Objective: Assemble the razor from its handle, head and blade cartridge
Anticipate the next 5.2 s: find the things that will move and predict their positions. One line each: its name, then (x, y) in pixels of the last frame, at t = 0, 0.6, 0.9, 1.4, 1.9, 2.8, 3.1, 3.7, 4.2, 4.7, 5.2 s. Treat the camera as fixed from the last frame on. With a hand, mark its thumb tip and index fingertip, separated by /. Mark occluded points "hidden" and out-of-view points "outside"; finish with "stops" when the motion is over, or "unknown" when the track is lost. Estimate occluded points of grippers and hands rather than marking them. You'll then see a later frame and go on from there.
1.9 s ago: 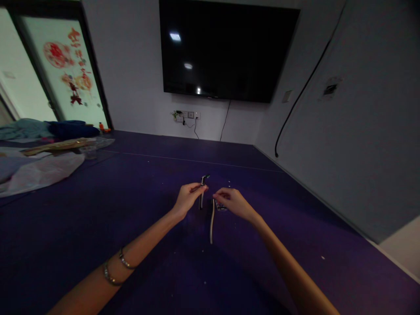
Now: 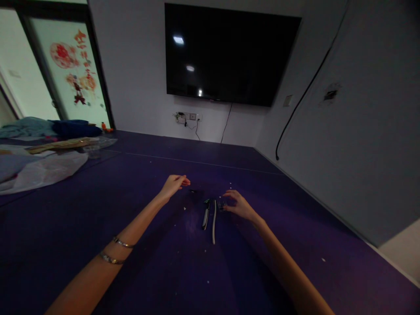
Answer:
small black razor head: (193, 192) (193, 192) (193, 191) (193, 192) (197, 189) (224, 199) hidden hidden hidden hidden hidden
left hand: (187, 176)/(190, 182) (187, 190)/(189, 190) (190, 193)/(192, 191) (191, 191)/(194, 191) (195, 188)/(197, 188) (222, 199)/(224, 197) (221, 206)/(224, 196) (222, 212)/(224, 206) (223, 212)/(224, 207) (223, 212)/(225, 207) (209, 206)/(206, 206)
right hand: (225, 208)/(222, 197) (226, 212)/(223, 200) (225, 212)/(223, 199) (227, 207)/(225, 200) (230, 204)/(228, 198) (229, 199)/(228, 199) (230, 202)/(228, 202) (228, 204)/(225, 204) (228, 206)/(225, 206) (230, 203)/(228, 203) (237, 200)/(234, 199)

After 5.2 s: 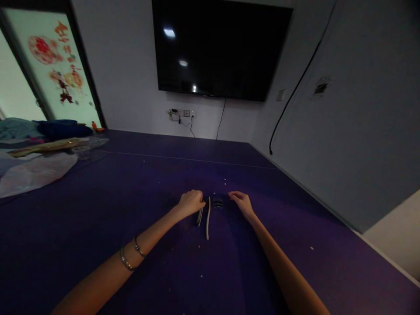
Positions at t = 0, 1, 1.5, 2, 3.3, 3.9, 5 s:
black and silver razor: (199, 215) (201, 203) (211, 201) (267, 208) (277, 215) stops
long curved white handle: (209, 218) (209, 218) (209, 218) (209, 217) (245, 209) (287, 214) (288, 222)
bunch of dark blade cartridges: (219, 203) (219, 203) (219, 203) (219, 203) (219, 203) (217, 203) (238, 210)
left hand: (204, 203)/(201, 203) (204, 208)/(199, 214) (213, 210)/(207, 210) (212, 218)/(205, 220) (246, 216)/(238, 215) (217, 208)/(217, 195) (235, 215)/(237, 196)
right hand: (230, 195)/(228, 195) (224, 191)/(224, 188) (213, 196)/(215, 193) (265, 204)/(264, 203) (242, 200)/(241, 198) (282, 208)/(281, 209) (255, 218)/(248, 195)

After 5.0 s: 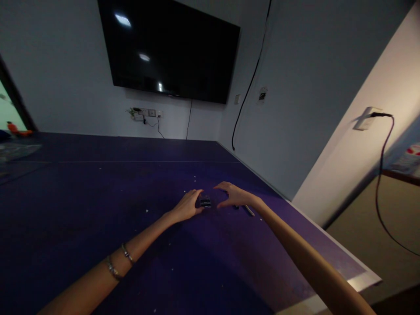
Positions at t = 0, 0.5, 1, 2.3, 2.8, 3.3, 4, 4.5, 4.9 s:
bunch of dark blade cartridges: (205, 203) (212, 205) (236, 197) (247, 199) stops
left hand: (204, 208)/(204, 191) (211, 211)/(211, 192) (199, 210)/(199, 198) (192, 213)/(192, 205) (163, 202)/(165, 197) (139, 205)/(139, 197) (139, 206)/(141, 200) stops
right hand: (219, 207)/(213, 189) (216, 212)/(210, 199) (240, 202)/(233, 192) (246, 196)/(239, 186) (208, 201)/(206, 192) (204, 205)/(208, 198) (206, 204)/(208, 198) (206, 204)/(207, 198) (232, 192)/(229, 190)

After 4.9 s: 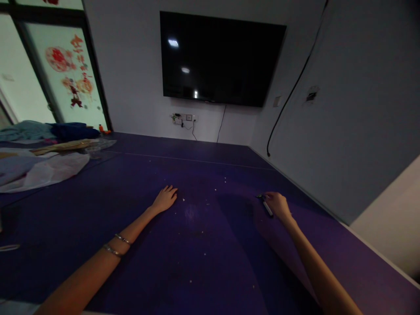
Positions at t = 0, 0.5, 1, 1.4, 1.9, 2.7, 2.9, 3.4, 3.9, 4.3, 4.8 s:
black and silver razor: (266, 207) (266, 205) (256, 199) (227, 192) (221, 196) (202, 199) (202, 199) (202, 196) stops
long curved white handle: (278, 208) (278, 208) (278, 208) (278, 208) (278, 208) (278, 208) (278, 208) (276, 208) (271, 207) (223, 199) (213, 200)
left hand: (177, 195)/(178, 190) (176, 195)/(177, 190) (190, 191)/(194, 190) (225, 192)/(223, 200) (223, 195)/(220, 204) (206, 196)/(203, 196) (207, 194)/(202, 197) (206, 199)/(199, 204) (205, 198)/(199, 200) stops
right hand: (266, 198)/(262, 196) (269, 211)/(268, 214) (258, 204)/(257, 208) (231, 199)/(228, 201) (225, 205)/(224, 204) (272, 211)/(269, 212) (279, 210)/(279, 212) (278, 213)/(284, 220) (270, 212)/(275, 219) (222, 202)/(225, 208) (212, 202)/(216, 206)

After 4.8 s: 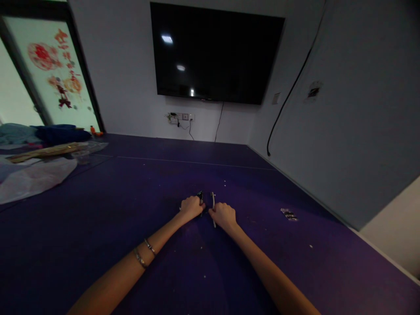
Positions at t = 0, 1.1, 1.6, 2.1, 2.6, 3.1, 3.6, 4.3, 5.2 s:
bunch of dark blade cartridges: (289, 214) (289, 214) (288, 212) (286, 210) (236, 202) (224, 202) (224, 203) (220, 202) (220, 202)
right hand: (212, 209)/(216, 212) (294, 216)/(284, 205) unknown

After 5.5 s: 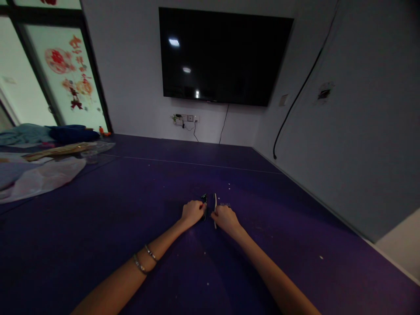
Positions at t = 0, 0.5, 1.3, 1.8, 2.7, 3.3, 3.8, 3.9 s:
left hand: (205, 205)/(203, 210) (204, 205)/(203, 210) (205, 205)/(202, 211) (205, 205)/(203, 211) (184, 195)/(179, 190) stops
right hand: (214, 212)/(216, 216) (213, 212)/(216, 216) (226, 214)/(223, 201) (225, 213)/(223, 199) (242, 203)/(240, 198) stops

